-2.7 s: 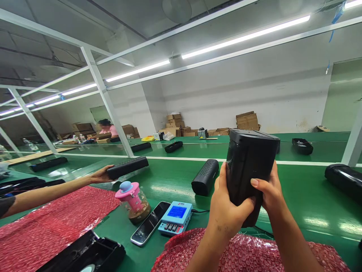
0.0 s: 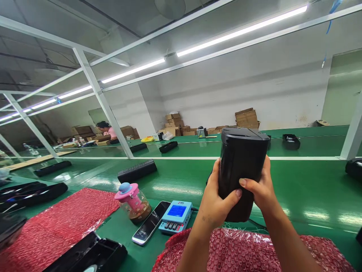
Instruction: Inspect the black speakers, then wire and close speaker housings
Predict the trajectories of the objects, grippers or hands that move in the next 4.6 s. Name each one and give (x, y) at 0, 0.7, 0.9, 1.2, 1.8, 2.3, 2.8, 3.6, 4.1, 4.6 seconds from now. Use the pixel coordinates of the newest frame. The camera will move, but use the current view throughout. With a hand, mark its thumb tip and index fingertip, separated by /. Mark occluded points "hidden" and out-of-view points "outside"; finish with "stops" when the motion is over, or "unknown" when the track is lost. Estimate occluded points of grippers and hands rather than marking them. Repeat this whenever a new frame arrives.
black speaker with patterned grille: (242, 172) (232, 173) (234, 173) (237, 177) (236, 184) (236, 181) (241, 179) (259, 161) (268, 179) (276, 182)
black speaker with patterned grille: (203, 176) (203, 176) (203, 176) (203, 176) (203, 176) (203, 176) (203, 176) (203, 176) (232, 174) (226, 177)
left hand: (240, 189)/(221, 160) (221, 179)/(218, 159) (225, 178)/(217, 159) (226, 175)/(218, 160) (239, 188)/(224, 164) (241, 193)/(229, 166) (249, 196)/(227, 164) (242, 184)/(226, 172) (244, 195)/(236, 179) (247, 197)/(240, 179)
right hand: (239, 178)/(254, 153) (227, 185)/(246, 153) (231, 184)/(246, 153) (234, 182)/(244, 154) (234, 179)/(243, 154) (237, 184)/(245, 153) (242, 181)/(248, 153) (247, 165)/(283, 141) (261, 172)/(273, 160) (265, 166)/(269, 165)

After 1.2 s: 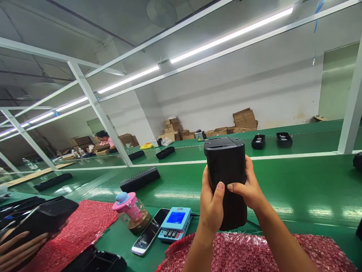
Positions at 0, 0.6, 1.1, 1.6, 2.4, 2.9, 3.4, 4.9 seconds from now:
black speaker with patterned grille: (227, 181) (228, 188) (229, 185) (234, 182) (252, 162) (266, 179) (275, 182) (292, 181)
black speaker with patterned grille: (196, 181) (196, 181) (196, 181) (196, 181) (196, 181) (227, 177) (220, 180) (205, 182)
left hand: (219, 179)/(212, 163) (233, 191)/(219, 168) (236, 196)/(223, 169) (244, 199)/(222, 167) (240, 186)/(224, 174) (244, 197)/(235, 181) (246, 199)/(238, 180) (229, 176)/(230, 173)
right hand: (227, 185)/(237, 156) (227, 182)/(237, 156) (231, 187)/(239, 155) (235, 183)/(242, 154) (241, 167)/(275, 141) (259, 172)/(270, 160) (263, 166)/(267, 164) (245, 174)/(244, 178)

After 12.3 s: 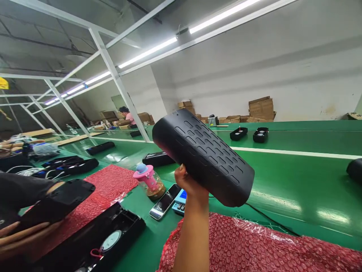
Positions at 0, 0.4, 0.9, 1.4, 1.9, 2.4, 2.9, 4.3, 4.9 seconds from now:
black speaker with patterned grille: (204, 157) (209, 160) (215, 164) (239, 170) (237, 172) (241, 176) (243, 182) stops
left hand: (180, 163)/(187, 156) (184, 165)/(192, 156) (195, 168)/(199, 150) (233, 173)/(222, 145) (234, 170)/(222, 143) (226, 162)/(218, 142) (230, 159)/(225, 142) (227, 159)/(224, 143) (226, 159)/(223, 143)

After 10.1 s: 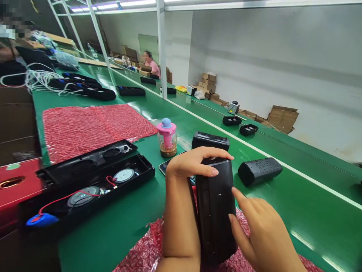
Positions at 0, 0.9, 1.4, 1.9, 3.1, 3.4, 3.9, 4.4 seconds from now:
black speaker with patterned grille: (216, 209) (223, 202) (221, 194) (210, 189) (211, 188) (237, 204) (229, 213) (227, 212)
left hand: (221, 173)/(235, 160) (229, 174)/(239, 159) (229, 175)/(241, 159) unknown
right hand: (235, 213)/(229, 190) (219, 226)/(218, 203) (212, 224)/(213, 201) (213, 219)/(213, 201) (213, 215)/(211, 201) (243, 214)/(229, 202) (230, 228)/(235, 172) (226, 220)/(233, 173)

